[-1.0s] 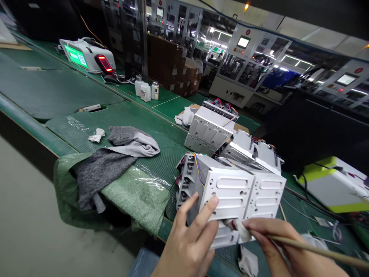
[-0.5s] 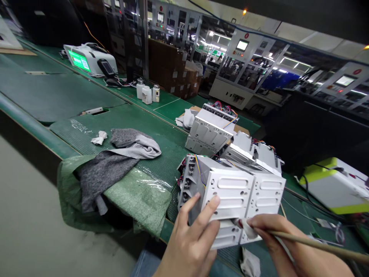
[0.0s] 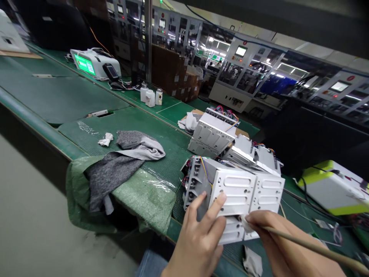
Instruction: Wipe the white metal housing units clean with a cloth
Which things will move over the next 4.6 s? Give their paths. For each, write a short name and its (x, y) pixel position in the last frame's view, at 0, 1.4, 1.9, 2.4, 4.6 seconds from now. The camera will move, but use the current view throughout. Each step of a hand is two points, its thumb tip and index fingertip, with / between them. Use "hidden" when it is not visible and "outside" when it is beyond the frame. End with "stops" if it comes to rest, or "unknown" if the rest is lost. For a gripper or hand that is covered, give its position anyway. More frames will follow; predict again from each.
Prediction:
wooden stick with cloth-wrapped tip: (297, 241) hidden hidden (288, 248) (315, 237)
left hand: (211, 235)/(222, 225) (211, 232)/(222, 222) (212, 229)/(223, 220) (212, 225)/(224, 218) (210, 218)/(225, 209)

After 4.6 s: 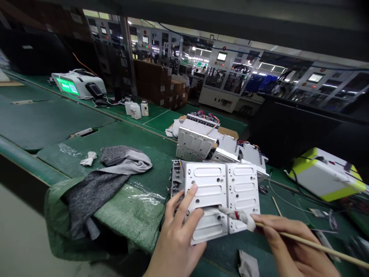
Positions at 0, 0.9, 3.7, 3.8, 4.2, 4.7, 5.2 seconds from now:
white metal double housing unit: (217, 197) (220, 200) (218, 190) stops
wooden stick with cloth-wrapped tip: (285, 235) (274, 196) hidden hidden (271, 213) (259, 206) (254, 208)
left hand: (192, 229)/(204, 217) (212, 227)/(204, 199) (202, 222)/(193, 182) (202, 223)/(194, 183) (202, 220)/(196, 183) (205, 218)/(196, 184) (205, 217)/(196, 183)
right hand: (265, 226)/(262, 224) (253, 196)/(255, 197) unknown

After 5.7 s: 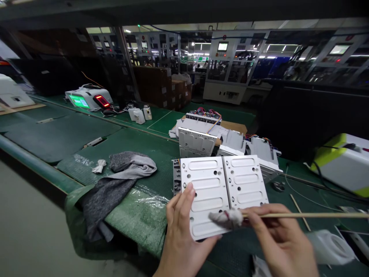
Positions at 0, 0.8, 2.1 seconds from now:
wooden stick with cloth-wrapped tip: (283, 215) (296, 221) (285, 232)
left hand: (209, 223)/(192, 190) (200, 225)/(190, 186) (197, 225)/(187, 194)
right hand: (243, 215)/(246, 214) (271, 218)/(274, 215) (257, 226)/(262, 225)

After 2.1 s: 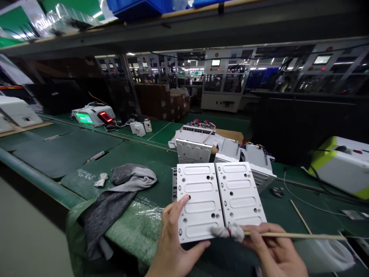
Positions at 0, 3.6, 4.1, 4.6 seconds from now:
white metal double housing unit: (217, 199) (222, 218) (229, 247) (221, 244)
wooden stick with cloth-wrapped tip: (276, 235) (254, 198) outside outside
left hand: (196, 235)/(183, 202) (186, 240)/(195, 233) (189, 263)/(175, 236) outside/(172, 244)
right hand: (250, 231)/(256, 230) (226, 189)/(224, 193) outside outside

